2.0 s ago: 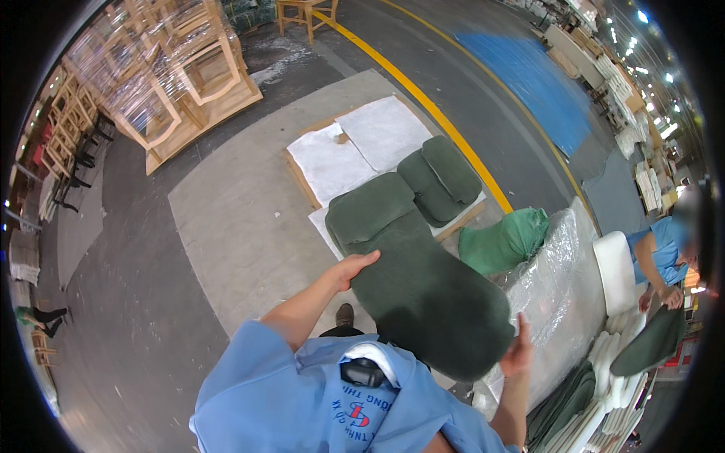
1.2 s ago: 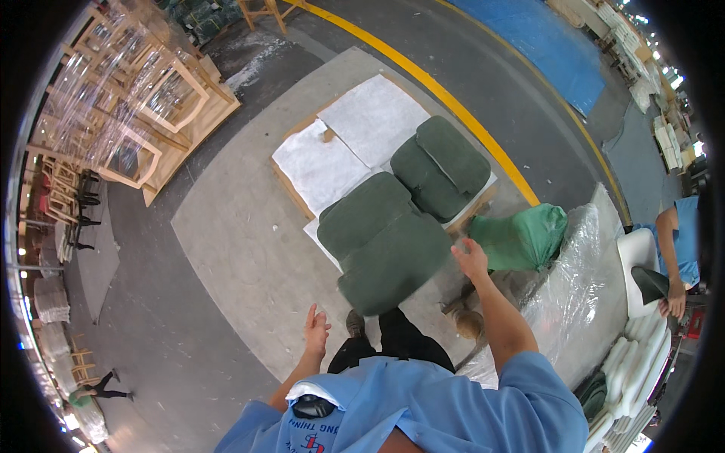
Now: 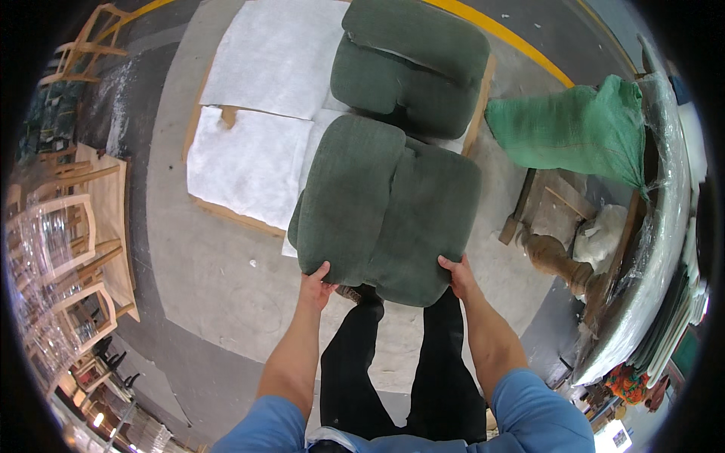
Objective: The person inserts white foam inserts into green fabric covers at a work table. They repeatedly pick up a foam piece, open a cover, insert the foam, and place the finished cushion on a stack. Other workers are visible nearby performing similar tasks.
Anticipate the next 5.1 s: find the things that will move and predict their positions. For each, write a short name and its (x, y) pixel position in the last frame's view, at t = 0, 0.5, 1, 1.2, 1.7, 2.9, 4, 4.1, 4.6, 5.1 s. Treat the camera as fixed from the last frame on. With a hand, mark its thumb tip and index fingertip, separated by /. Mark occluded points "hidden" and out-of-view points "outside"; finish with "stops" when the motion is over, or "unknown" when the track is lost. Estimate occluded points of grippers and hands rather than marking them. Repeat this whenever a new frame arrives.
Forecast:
green fabric cushion: (389, 211) (381, 210) (418, 224) (418, 224) (418, 224) (418, 224) (418, 224) (418, 224) hidden hidden
white foam insert: hidden hidden hidden (674, 339) (674, 339) (674, 339) (672, 338) (673, 337) (669, 357) (645, 355)
left hand: (328, 259)/(315, 256) (318, 255)/(302, 258) (374, 335)/(367, 331) (403, 374)/(388, 356) (439, 363)/(425, 341) (586, 375)/(581, 367) (619, 357)/(613, 346) (614, 360)/(610, 350) (628, 354)/(625, 339) unknown
right hand: (436, 254)/(449, 243) (420, 261)/(436, 240) (425, 312)/(439, 282) (448, 350)/(444, 335) (443, 407)/(439, 404) (541, 400)/(535, 394) (660, 367)/(657, 358) (660, 365)/(658, 356) (649, 387)/(650, 378) (634, 380)/(636, 362)

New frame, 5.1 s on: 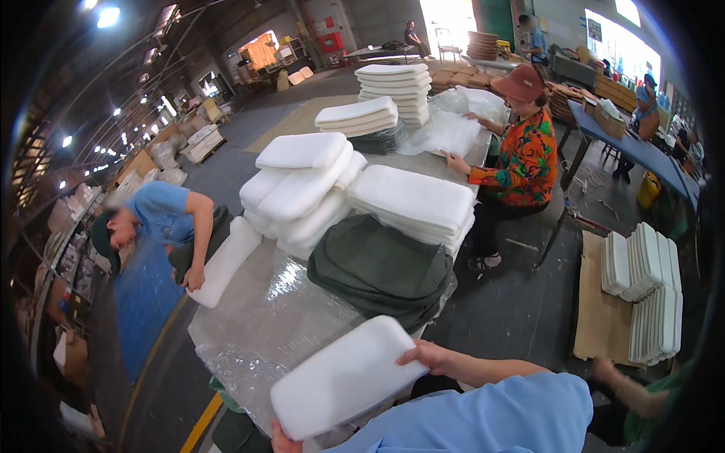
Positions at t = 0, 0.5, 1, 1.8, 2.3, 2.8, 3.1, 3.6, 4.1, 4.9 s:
white foam insert: (346, 377) (341, 386) (335, 391) (336, 390) (336, 386) (329, 383) (331, 379) (328, 378) stops
right hand: (398, 360)/(388, 350) (370, 362)/(368, 355) (370, 362)/(368, 360) (370, 364)/(370, 359) (370, 362)/(370, 358) (359, 357)/(361, 349) (360, 349)/(370, 336) (476, 350)/(483, 350) (531, 324)/(533, 331) (524, 318)/(527, 325)

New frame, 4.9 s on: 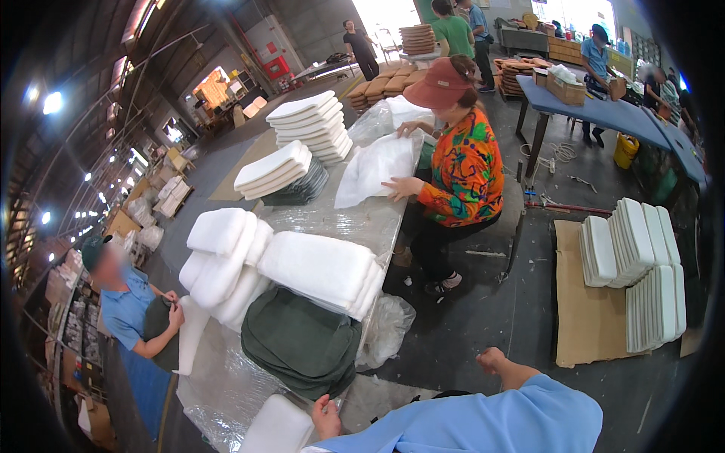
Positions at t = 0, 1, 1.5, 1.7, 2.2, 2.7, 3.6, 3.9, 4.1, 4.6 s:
left hand: (331, 399)/(327, 393) (342, 400)/(339, 395) (349, 401)/(347, 396) (352, 400)/(350, 395) (354, 398)/(351, 394) (360, 396)/(359, 392) (334, 385)/(334, 379) (329, 390)/(330, 385) (326, 389)/(328, 384) (322, 386)/(326, 384)
right hand: (473, 359)/(478, 365) (464, 367)/(468, 371) (465, 369)/(470, 372) (468, 369)/(472, 372) (469, 368)/(473, 370) (470, 367)/(473, 370) (447, 372)/(450, 376) (433, 379)/(437, 383) (433, 376)/(438, 381) (422, 368)/(427, 370)

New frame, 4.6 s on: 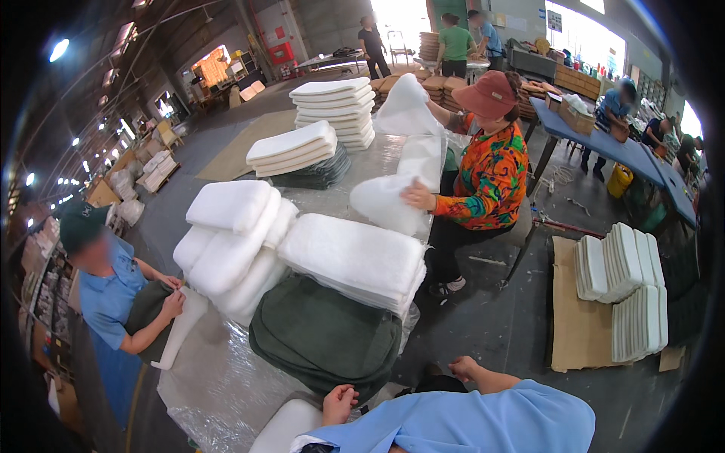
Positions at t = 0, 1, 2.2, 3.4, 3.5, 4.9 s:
thin white batting sheet: (385, 202) (385, 202) (355, 144) (392, 187) (389, 185) (367, 185)
left hand: (352, 388)/(354, 386) (342, 390)/(346, 390) (301, 154)/(294, 156) (396, 219)/(389, 216) (385, 210)/(378, 209) (293, 191)/(292, 192)
right hand: (445, 366)/(448, 369) (422, 221)/(425, 213) (345, 82)/(343, 87) (424, 159)/(422, 162) (423, 159)/(421, 161) (406, 187)/(402, 186)

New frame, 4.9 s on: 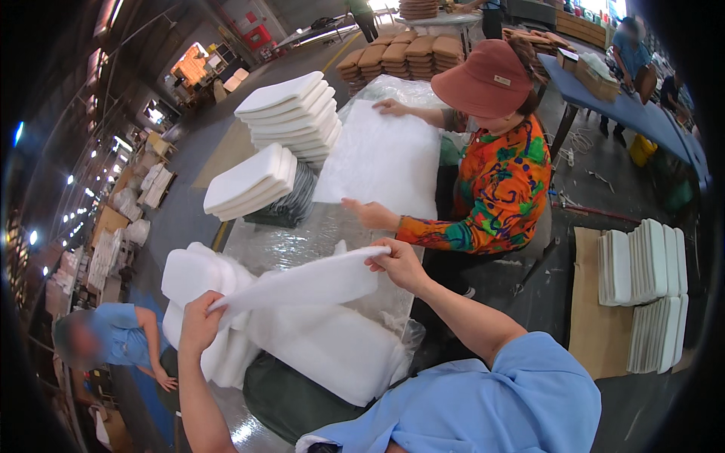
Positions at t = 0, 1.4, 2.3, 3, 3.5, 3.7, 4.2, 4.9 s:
thin white batting sheet: (306, 285) (294, 284) (285, 243) (311, 268) (310, 253) (317, 256) (306, 249) (338, 166)
left hand: (223, 308)/(223, 305) (216, 319)/(219, 318) (217, 223)/(211, 229) (291, 219)/(289, 216) (317, 264)/(281, 238) (318, 266)/(303, 253) (295, 235)/(297, 239) (280, 334)/(282, 332)
right hand: (372, 254)/(366, 252) (351, 249)/(345, 247) (330, 194)/(331, 198) (302, 247)/(294, 246) (308, 223)/(303, 223) (311, 215)/(309, 216) (315, 255)/(306, 225) (347, 140)/(346, 137)

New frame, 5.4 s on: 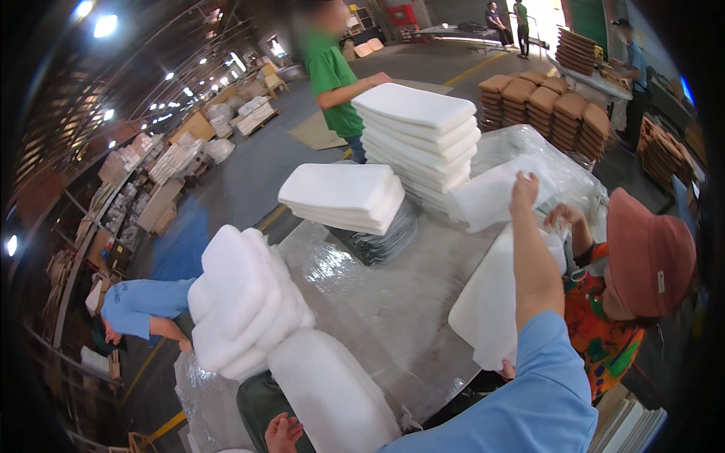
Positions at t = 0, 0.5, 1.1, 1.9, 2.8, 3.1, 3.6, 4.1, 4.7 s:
thin white batting sheet: (498, 193) (493, 221) hidden hidden hidden hidden hidden hidden hidden
left hand: (283, 418)/(285, 412) (316, 419)/(320, 414) (279, 452)/(286, 448) outside outside outside outside outside outside
right hand: (517, 168)/(529, 169) (401, 270)/(406, 256) (419, 427)/(424, 417) outside outside outside outside outside (253, 442)/(268, 443)

